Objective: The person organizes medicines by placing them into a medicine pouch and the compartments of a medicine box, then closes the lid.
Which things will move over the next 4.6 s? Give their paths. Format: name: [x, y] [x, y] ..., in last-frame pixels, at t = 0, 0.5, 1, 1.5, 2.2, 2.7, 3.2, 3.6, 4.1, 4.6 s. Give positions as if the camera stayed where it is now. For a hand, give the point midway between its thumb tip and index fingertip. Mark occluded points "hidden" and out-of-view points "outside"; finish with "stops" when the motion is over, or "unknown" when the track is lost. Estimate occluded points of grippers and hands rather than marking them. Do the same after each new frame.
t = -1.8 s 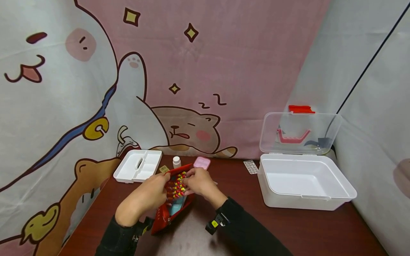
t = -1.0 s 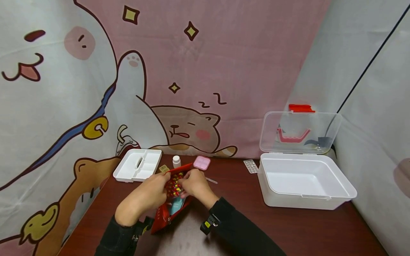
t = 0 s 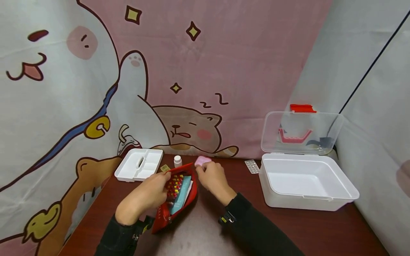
silver blister pack of tablets: [252, 166] [252, 166] [256, 169] hidden hidden hidden [232, 169] [232, 169] [231, 175] [215, 178]
right hand: [201, 173] [229, 165] [242, 166] [245, 165] [244, 166] [243, 166] [239, 170] [239, 170] [235, 172] [217, 171]

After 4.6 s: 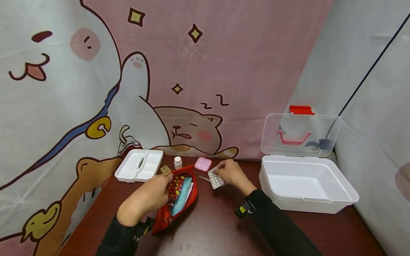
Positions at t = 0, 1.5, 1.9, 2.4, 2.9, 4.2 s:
silver blister pack of tablets: [216, 178] [174, 197] stops
right hand: [217, 172] [175, 191] [174, 195] [173, 196] [173, 192] [207, 179]

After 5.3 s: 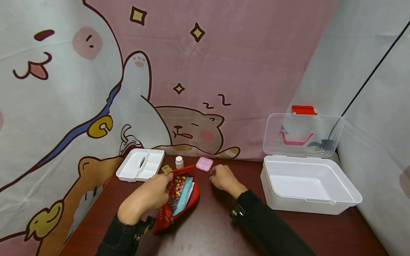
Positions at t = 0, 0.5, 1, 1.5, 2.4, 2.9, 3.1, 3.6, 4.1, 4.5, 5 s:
thin metal tweezers: hidden [201, 182] [191, 187] [186, 190] [187, 190] hidden hidden hidden hidden hidden hidden
right hand: [212, 178] [201, 178] [192, 186] [187, 187] [191, 184] [205, 171] [211, 167] stops

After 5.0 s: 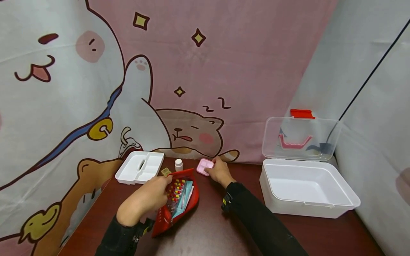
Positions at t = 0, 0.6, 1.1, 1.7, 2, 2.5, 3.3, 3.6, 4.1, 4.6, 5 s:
red zippered medicine pouch: [176, 203] [176, 203] [176, 203] [176, 203] [176, 203] [176, 203] [185, 194] [189, 194] [193, 195] [189, 198] [186, 199]
blister pack of red and yellow capsules: [177, 189] [177, 189] [177, 189] [177, 189] [177, 189] [177, 189] [187, 189] [190, 189] [193, 187] [188, 193] [185, 194]
left hand: [171, 189] [170, 189] [170, 188] [171, 188] [171, 188] [170, 188] [182, 181] [189, 180] [194, 179] [184, 190] [179, 193]
right hand: [211, 167] [211, 169] [213, 165] [201, 186] [200, 203] [199, 205] [202, 191] [204, 190] [204, 189] [198, 199] [194, 215]

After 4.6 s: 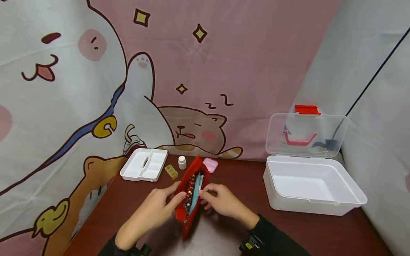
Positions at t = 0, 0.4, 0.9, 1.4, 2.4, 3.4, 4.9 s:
red zippered medicine pouch: [192, 196] [189, 196] [189, 193] [189, 193] [191, 198] [197, 198] [200, 192]
left hand: [186, 188] [182, 190] [187, 215] [187, 222] [185, 225] [189, 222] [180, 207]
right hand: [201, 197] [196, 213] [186, 230] [186, 226] [199, 199] [211, 177] [221, 175]

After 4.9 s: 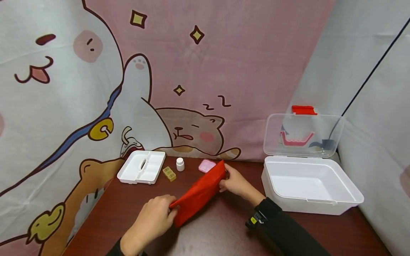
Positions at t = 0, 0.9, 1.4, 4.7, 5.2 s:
red zippered medicine pouch: [199, 194] [208, 197] [243, 185] [307, 187] [307, 186]
left hand: [178, 210] [186, 200] [216, 181] unknown
right hand: [219, 176] [231, 198] [268, 182] [322, 182] [319, 184]

